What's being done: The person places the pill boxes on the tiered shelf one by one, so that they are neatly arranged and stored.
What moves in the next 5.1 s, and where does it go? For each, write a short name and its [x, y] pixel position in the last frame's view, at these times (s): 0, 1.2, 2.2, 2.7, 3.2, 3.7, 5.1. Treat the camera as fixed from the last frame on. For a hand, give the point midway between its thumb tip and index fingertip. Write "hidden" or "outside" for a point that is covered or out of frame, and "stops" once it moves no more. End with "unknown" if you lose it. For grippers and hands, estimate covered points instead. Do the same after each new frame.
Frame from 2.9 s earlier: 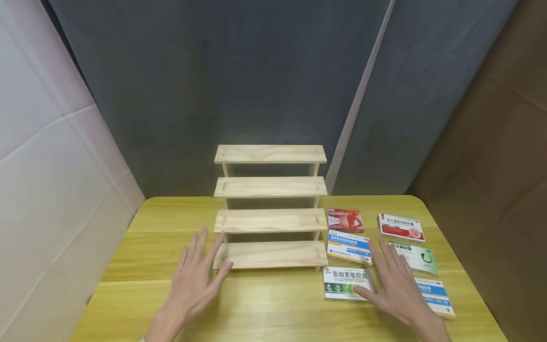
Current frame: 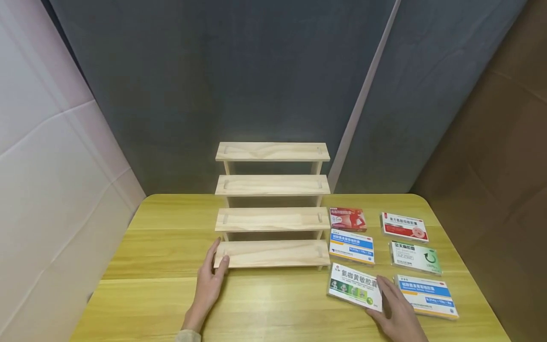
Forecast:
white and green pill box with leafy picture strip: [355, 287] [364, 259] [352, 243] [345, 234] [335, 221] [320, 205] [284, 172]
right hand: [358, 291] [367, 274] [355, 259] [349, 250] [340, 235] [327, 218] [292, 180]

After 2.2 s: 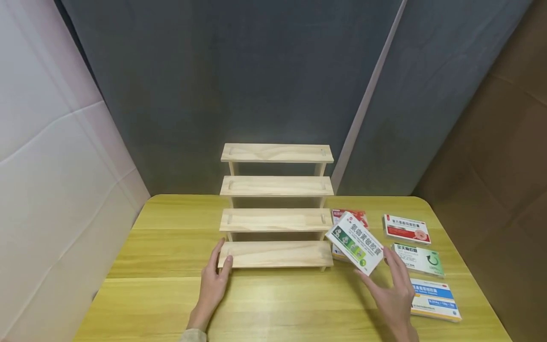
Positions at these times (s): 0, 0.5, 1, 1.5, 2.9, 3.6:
white and green pill box with leafy picture strip: [356, 243] [349, 234] [339, 221] [325, 205] [289, 172] [274, 153]
right hand: [358, 260] [353, 250] [343, 235] [331, 219] [296, 181] [282, 159]

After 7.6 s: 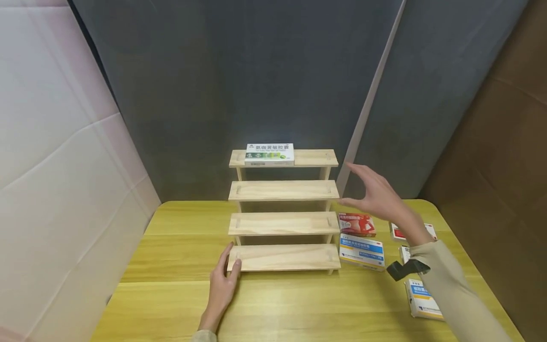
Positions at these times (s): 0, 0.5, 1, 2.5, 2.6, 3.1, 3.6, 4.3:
right hand: [331, 183] [344, 200] [356, 222] [384, 265] [387, 268] [401, 283] [407, 294] [419, 301]

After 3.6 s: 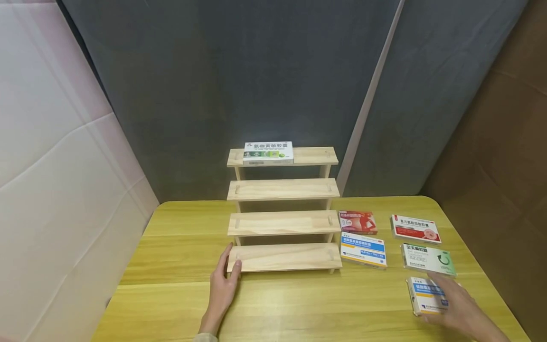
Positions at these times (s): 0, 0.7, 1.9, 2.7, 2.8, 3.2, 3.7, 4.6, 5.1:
blue and white pill box with orange stripe: [435, 298] [437, 297] [442, 301] [429, 282] [427, 278] [424, 265] [418, 248] [408, 211] [391, 187]
right hand: [409, 293] [421, 299] [445, 312] [436, 291] [434, 287] [433, 275] [425, 260] [414, 225] [400, 198]

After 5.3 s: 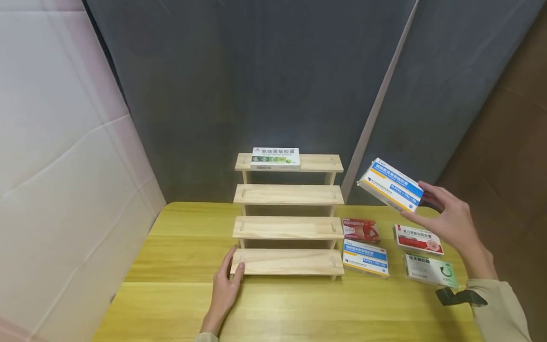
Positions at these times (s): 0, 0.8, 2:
blue and white pill box with orange stripe: [391, 186] [364, 163] hidden
right hand: [397, 199] [369, 172] unknown

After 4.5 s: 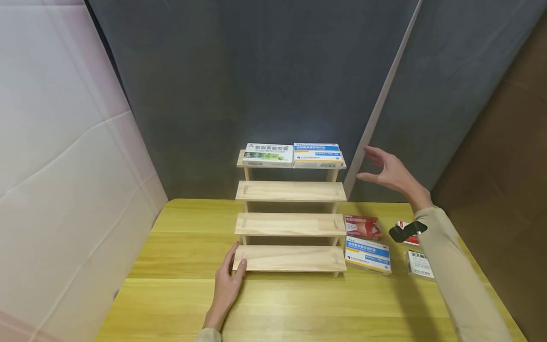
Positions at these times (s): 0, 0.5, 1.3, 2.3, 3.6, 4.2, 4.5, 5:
blue and white pill box with orange stripe: [368, 255] [368, 255] [368, 255] [368, 255] [368, 257] [375, 251] [378, 245] [382, 235]
right hand: [349, 163] [360, 180] [369, 210] [366, 250] [369, 263] [377, 258] [380, 255] [384, 245]

